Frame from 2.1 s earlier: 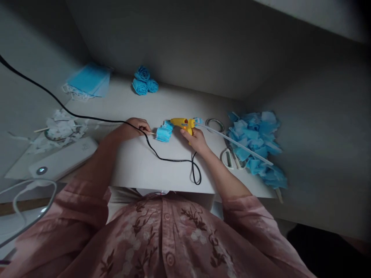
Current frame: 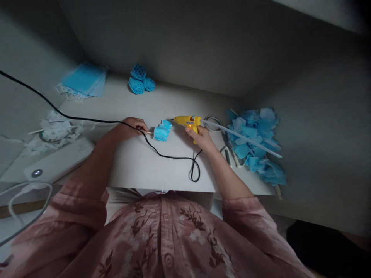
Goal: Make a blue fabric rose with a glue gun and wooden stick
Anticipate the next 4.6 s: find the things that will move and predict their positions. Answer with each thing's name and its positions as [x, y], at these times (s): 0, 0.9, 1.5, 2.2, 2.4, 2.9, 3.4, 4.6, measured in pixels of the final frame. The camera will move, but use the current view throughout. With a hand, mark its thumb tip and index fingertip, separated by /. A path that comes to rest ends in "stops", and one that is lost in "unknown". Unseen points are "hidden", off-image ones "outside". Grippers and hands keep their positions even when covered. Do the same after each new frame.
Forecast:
yellow hot glue gun: [190, 122] [190, 121] [190, 120] [192, 108] [188, 103] [178, 102] [177, 104] [195, 119]
left hand: [148, 133]/[147, 134] [149, 129]/[148, 133] [149, 128]/[149, 131] [150, 128]/[148, 131] [150, 128]/[148, 131] [150, 127]/[147, 131] [150, 126]/[149, 130] [152, 123]/[152, 126]
right hand: [185, 127]/[187, 134] [186, 125]/[185, 131] [185, 124]/[182, 128] [190, 110]/[182, 109] [186, 105]/[177, 104] [177, 106]/[167, 108] [177, 109]/[167, 109] [190, 121]/[189, 130]

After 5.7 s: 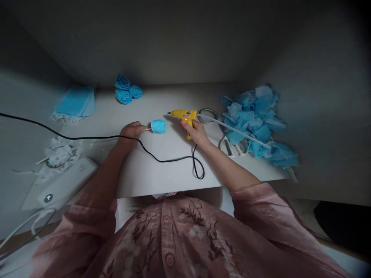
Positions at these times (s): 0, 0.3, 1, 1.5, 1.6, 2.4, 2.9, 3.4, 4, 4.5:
yellow hot glue gun: [185, 116] [186, 115] [187, 115] [187, 116] [187, 116] [179, 103] [176, 103] [184, 87] [173, 93] [167, 95]
blue fabric rose on a wooden stick: [158, 127] [158, 125] [148, 113] [145, 110] [143, 109] [107, 93] [117, 95] [119, 103] [107, 98] [112, 99]
left hand: [145, 129]/[148, 131] [145, 128]/[148, 132] [135, 123]/[140, 123] [135, 122]/[139, 122] [134, 121]/[137, 121] [107, 112]/[111, 109] [115, 114]/[119, 115] [114, 115]/[120, 119] [107, 114]/[112, 119] [112, 115]/[114, 119]
right hand: [180, 120]/[182, 128] [181, 120]/[183, 128] [182, 120]/[183, 127] [182, 120]/[183, 127] [182, 120]/[183, 127] [177, 109]/[182, 102] [175, 108]/[180, 101] [184, 93]/[189, 84] [176, 101]/[175, 100] [168, 114]/[168, 96]

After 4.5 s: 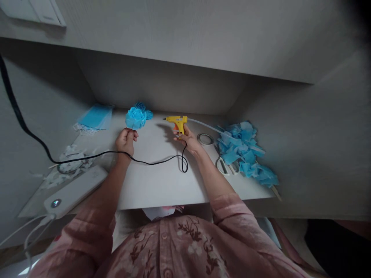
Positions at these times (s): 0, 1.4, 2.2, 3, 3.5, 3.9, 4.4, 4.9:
yellow hot glue gun: [178, 120] [171, 125] stops
blue fabric rose on a wooden stick: [136, 118] [161, 146] [162, 144] [162, 139] [165, 143] [161, 138] [159, 133] [176, 139]
left hand: [133, 130]/[132, 134] [158, 147]/[156, 147] [154, 145]/[154, 145] [152, 143]/[153, 143] [155, 146]/[155, 145] [153, 143]/[152, 144] [153, 141]/[153, 141] [153, 139]/[155, 135]
right hand: [177, 135]/[178, 121] [153, 162]/[157, 122] [159, 162]/[162, 120] [161, 158]/[164, 119] [157, 151]/[159, 136] [161, 154]/[163, 122] [159, 148]/[160, 126] [163, 141]/[158, 139]

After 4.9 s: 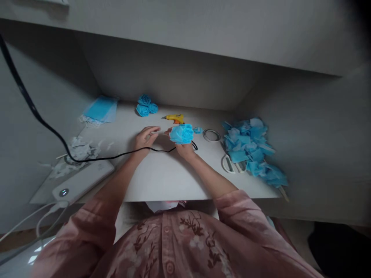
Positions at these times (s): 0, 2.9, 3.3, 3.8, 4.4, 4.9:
blue fabric rose on a wooden stick: [181, 134] [167, 133] [162, 124] [171, 137] [168, 133] [173, 135]
left hand: [158, 133]/[160, 129] [159, 135]/[159, 139] [151, 132]/[152, 137] [158, 139]/[160, 139] stops
right hand: [168, 136]/[163, 134] [169, 138]/[163, 128] [167, 148]/[175, 113] [163, 148]/[164, 123] [165, 152]/[170, 114] [164, 143]/[166, 128]

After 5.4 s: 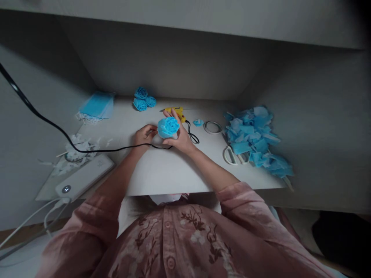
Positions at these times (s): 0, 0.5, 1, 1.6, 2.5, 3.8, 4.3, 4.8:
blue fabric rose on a wooden stick: [168, 127] [171, 126] [171, 127] [170, 122] [170, 126] [165, 120] stops
right hand: [162, 145]/[164, 110] [162, 136]/[165, 120] [163, 136]/[163, 118] [163, 141]/[164, 114] [164, 138]/[164, 113] [186, 149]/[170, 151] unknown

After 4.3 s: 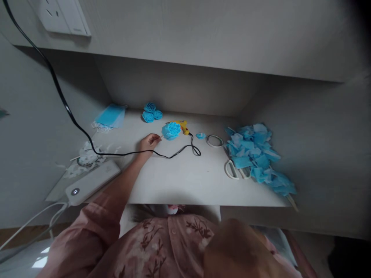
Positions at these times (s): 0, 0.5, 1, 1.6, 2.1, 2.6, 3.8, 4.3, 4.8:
blue fabric rose on a wooden stick: [171, 130] [172, 132] [174, 130] [177, 131] [179, 140] [177, 139] [181, 145] [180, 145] [177, 139]
left hand: [160, 139]/[158, 138] [162, 140]/[159, 139] [161, 140]/[159, 140] [162, 141]/[160, 140] [164, 144]/[162, 144] [165, 145]/[163, 145] [167, 148]/[166, 147] [167, 147]/[165, 147] [166, 144]/[164, 145]

